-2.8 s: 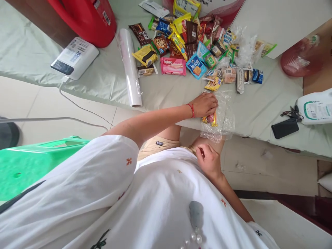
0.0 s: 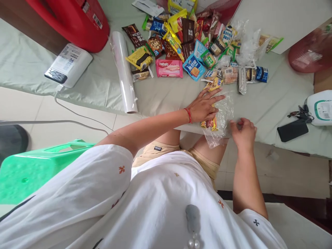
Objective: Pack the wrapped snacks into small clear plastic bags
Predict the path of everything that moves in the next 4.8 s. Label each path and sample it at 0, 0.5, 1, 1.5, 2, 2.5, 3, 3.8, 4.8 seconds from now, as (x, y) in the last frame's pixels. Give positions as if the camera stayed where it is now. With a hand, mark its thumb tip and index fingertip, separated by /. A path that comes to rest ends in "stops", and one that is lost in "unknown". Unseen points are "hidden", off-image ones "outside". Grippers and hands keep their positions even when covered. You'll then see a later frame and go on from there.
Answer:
clear plastic wrap sheet: (219, 121) (212, 114) (204, 111) (200, 109) (207, 109) (211, 126) (210, 124) (210, 121) (208, 117)
bunch of yellow and red snack sticks: (210, 123) (209, 119) (202, 111) (200, 110) (207, 109) (209, 117) (209, 119) (210, 120) (208, 117)
right hand: (232, 122)/(238, 121) (202, 122)/(207, 119) (204, 123)/(203, 119) (205, 124)/(200, 119) (203, 123)/(200, 116) (238, 139)/(235, 132) (213, 137)/(208, 136) (210, 115)/(215, 116) (214, 128)/(211, 112)

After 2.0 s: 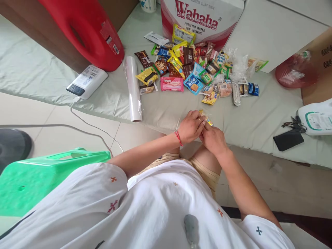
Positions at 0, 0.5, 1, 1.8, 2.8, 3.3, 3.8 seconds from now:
clear plastic wrap sheet: (205, 119) (210, 135) (207, 133) (208, 130) (205, 126) (210, 118) (203, 126)
bunch of yellow and red snack sticks: (205, 119) (207, 126) (206, 127) (208, 129) (205, 126) (210, 118) (203, 126)
left hand: (205, 123)/(207, 120) (203, 129)/(207, 126) (204, 129)/(206, 127) (204, 127)/(207, 127) (198, 138)/(205, 123) (209, 120)/(204, 120) (200, 113)/(203, 113)
right hand: (202, 132)/(199, 126) (235, 147)/(233, 141) (211, 145)/(206, 144) (208, 124)/(213, 125) (212, 137)/(209, 121) (214, 121)/(211, 124) (208, 127)/(204, 127)

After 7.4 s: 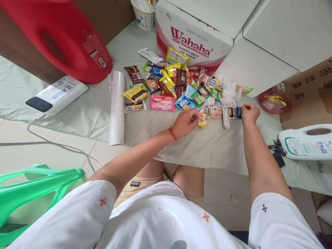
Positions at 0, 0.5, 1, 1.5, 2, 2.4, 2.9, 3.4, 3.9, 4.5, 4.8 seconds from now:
clear plastic wrap sheet: (237, 96) (253, 94) (208, 112) (211, 119) (205, 120) (210, 118) (211, 126) (208, 128) (205, 136) (199, 130) (212, 129)
left hand: (200, 121)/(198, 121) (205, 118)/(200, 118) (204, 117)/(198, 115) (199, 114)/(196, 114) (206, 122)/(198, 118) (202, 115)/(197, 115) (203, 120)/(199, 120) (203, 124)/(197, 122) (207, 120)/(201, 122) (206, 114)/(199, 116) (207, 115)/(199, 116)
right hand: (242, 107)/(243, 106) (250, 99)/(249, 100) (210, 121)/(211, 122) (223, 125)/(223, 125) (219, 125)/(217, 128) (222, 129)/(222, 132) (220, 137)/(222, 136) (224, 125)/(226, 126) (222, 133)/(224, 135) (212, 128)/(211, 126) (237, 126)/(236, 131)

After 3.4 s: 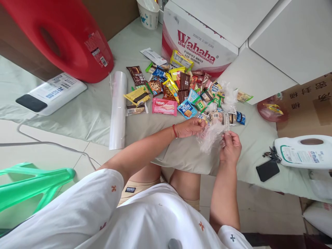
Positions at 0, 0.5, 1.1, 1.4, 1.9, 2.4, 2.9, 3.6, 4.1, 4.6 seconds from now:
clear plastic wrap sheet: (211, 136) (207, 143) (202, 137) (215, 137) (221, 130) (220, 147) (200, 163) (194, 159) (202, 157) (204, 157)
left hand: (206, 132)/(200, 129) (210, 128)/(203, 129) (209, 121)/(201, 122) (210, 122)/(201, 122) (215, 126)/(208, 121) (204, 145)/(199, 146) (189, 142)/(184, 147) (185, 146)/(181, 154) (182, 140)/(180, 151) (183, 141)/(179, 152)
right hand: (225, 133)/(227, 133) (224, 141)/(224, 142) (215, 135)/(212, 133) (238, 134)/(237, 139) (237, 134)/(236, 133) (237, 157)/(238, 160) (235, 197)/(234, 194) (211, 169)/(208, 164) (225, 162)/(228, 159) (238, 156)/(238, 154)

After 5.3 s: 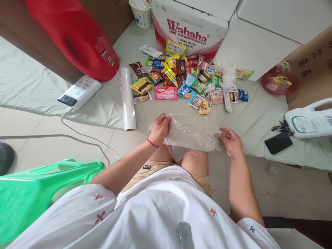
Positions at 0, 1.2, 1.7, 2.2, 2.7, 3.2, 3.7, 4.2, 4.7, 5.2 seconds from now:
clear plastic wrap sheet: (193, 131) (190, 131) (194, 125) (195, 120) (193, 122) (199, 133) (203, 134) (192, 136) (194, 133) (192, 127)
left hand: (172, 115)/(171, 120) (181, 111)/(179, 117) (183, 104)/(182, 111) (183, 104)/(183, 111) (183, 105)/(182, 112) (183, 104)/(181, 107) (192, 120)/(192, 118) (188, 124)/(189, 113) (180, 122)/(183, 113) (179, 122)/(183, 113)
right hand: (217, 133)/(220, 129) (197, 128)/(198, 126) (199, 119)/(201, 119) (213, 115)/(211, 114) (202, 120)/(201, 120) (175, 146)/(172, 146) (176, 149)/(173, 148) (197, 127)/(197, 120) (199, 78)/(200, 80) (182, 52)/(187, 58)

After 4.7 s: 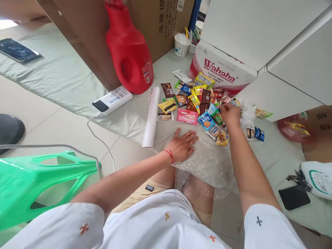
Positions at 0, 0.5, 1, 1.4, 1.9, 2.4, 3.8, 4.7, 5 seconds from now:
pair of yellow snack sticks: (195, 100) (195, 100) (200, 127) (206, 150) (206, 154) stops
reddish-brown snack stick: (224, 98) (224, 98) (224, 98) (224, 98) (223, 97) hidden (198, 183) (187, 183) (232, 166)
left hand: (196, 147)/(200, 137) (195, 147)/(199, 138) (196, 147)/(199, 137) (195, 146)/(199, 136) (193, 143)/(197, 134) (193, 143)/(198, 135) (196, 138)/(197, 129) (196, 132)/(196, 133) (196, 132)/(196, 133)
right hand: (223, 110)/(223, 111) (212, 85)/(214, 89) unknown

